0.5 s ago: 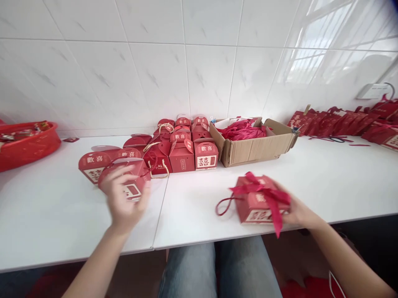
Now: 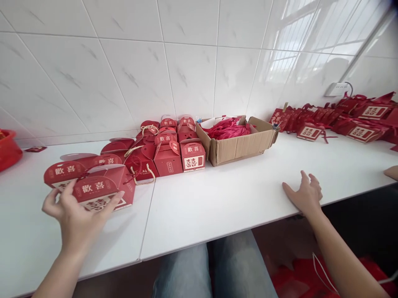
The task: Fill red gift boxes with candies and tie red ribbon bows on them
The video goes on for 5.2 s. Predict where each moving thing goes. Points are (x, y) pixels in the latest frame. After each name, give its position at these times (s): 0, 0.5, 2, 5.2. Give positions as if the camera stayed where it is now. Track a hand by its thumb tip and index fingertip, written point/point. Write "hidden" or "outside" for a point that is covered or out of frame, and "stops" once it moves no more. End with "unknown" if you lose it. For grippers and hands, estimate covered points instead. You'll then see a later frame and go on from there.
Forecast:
red gift box with cord handles: (103, 190) (129, 195) (188, 175) (183, 168)
left hand: (123, 198)/(71, 177) (139, 204)/(100, 181) (175, 175)/(177, 167) (181, 188)/(173, 153)
right hand: (282, 181)/(300, 172) (277, 180)/(288, 167) (214, 190)/(206, 180) (210, 131)/(207, 131)

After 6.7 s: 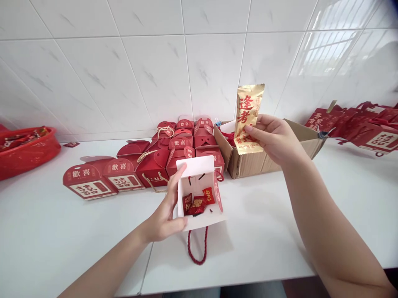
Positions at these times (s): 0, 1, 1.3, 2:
gold snack packet: (249, 118) (257, 124) (268, 126) (272, 127)
right hand: (247, 127)/(240, 122) (253, 119)/(252, 121) (271, 109)/(264, 117) (265, 119)/(258, 121)

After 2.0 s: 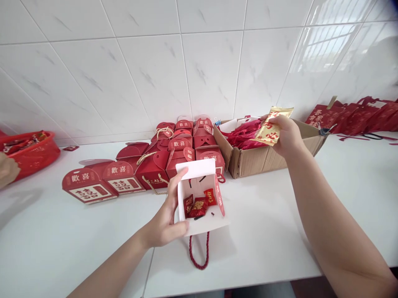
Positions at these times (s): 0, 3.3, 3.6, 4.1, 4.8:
red gift box with cord handles: (201, 198) (204, 204) (192, 208) (194, 212) (199, 212)
gold snack packet: (273, 126) (204, 215) (204, 215) hidden hidden
left hand: (191, 224)/(185, 170) (192, 220)/(192, 175) (175, 184)/(182, 173) (190, 192)/(179, 173) (194, 206)/(200, 189)
right hand: (265, 117)/(259, 120) (214, 203)/(213, 208) (210, 195)/(203, 182) (212, 212)/(203, 209) (207, 202)/(213, 196)

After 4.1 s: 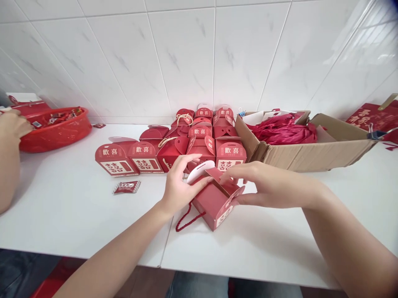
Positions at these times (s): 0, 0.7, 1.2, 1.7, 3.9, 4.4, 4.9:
red satin ribbon: hidden hidden hidden hidden (288, 115) (234, 208) (224, 250)
left hand: (211, 178)/(202, 157) (215, 192)/(222, 176) (218, 193)/(222, 176) (219, 194)/(224, 176) (218, 196)/(218, 173) (200, 177)/(205, 175) (206, 198)/(212, 201)
right hand: (236, 201)/(226, 196) (228, 191)/(235, 185) (283, 125)/(276, 117) (276, 138)/(267, 132) (266, 176)/(244, 162) (238, 225)/(216, 226) (225, 215)/(227, 212)

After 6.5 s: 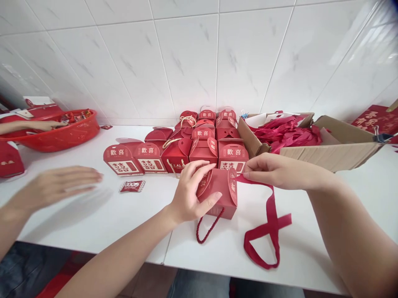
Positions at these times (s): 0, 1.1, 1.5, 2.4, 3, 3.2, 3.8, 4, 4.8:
red gift box with cord handles: (218, 194) (218, 196) (219, 196) (225, 199) stops
red satin ribbon: (271, 219) (256, 227) (250, 222) (232, 193) (230, 191) stops
left hand: (218, 194)/(217, 167) (224, 165)/(223, 174) (214, 172)/(204, 172) (201, 177)/(194, 169) (203, 177)/(197, 167) (203, 177)/(198, 167) (203, 178)/(200, 170) stops
right hand: (242, 178)/(259, 186) (229, 162)/(232, 169) (251, 145)/(250, 161) (215, 176)/(219, 187) (215, 173)/(216, 182) (214, 172)/(218, 184) (215, 173)/(217, 184) (215, 172)/(219, 184) (215, 175)/(219, 186)

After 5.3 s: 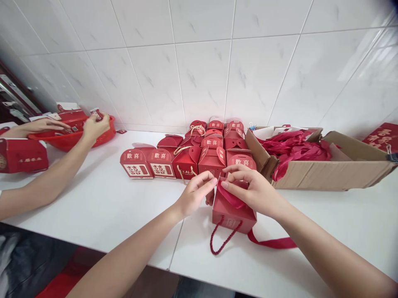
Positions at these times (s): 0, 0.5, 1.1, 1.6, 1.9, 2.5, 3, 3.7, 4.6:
red gift box with cord handles: (233, 209) (233, 208) (230, 200) stops
red satin ribbon: (235, 200) (238, 190) (231, 184) (232, 176) (232, 175) (239, 175) (281, 156) (250, 151) (247, 149)
left hand: (218, 179)/(213, 189) (219, 141)/(214, 154) (166, 90)/(169, 107) (146, 85)/(143, 96) (154, 96)/(142, 94) (189, 107)/(185, 97) (219, 100)/(217, 93) (260, 95)/(239, 86) (274, 124)/(256, 115)
right hand: (222, 184)/(224, 193) (240, 202)/(233, 168) (261, 200)/(242, 173) (285, 184)/(308, 189) (301, 154)/(311, 169) (315, 155)/(315, 127) (314, 111)/(313, 122) (278, 89)/(263, 106) unknown

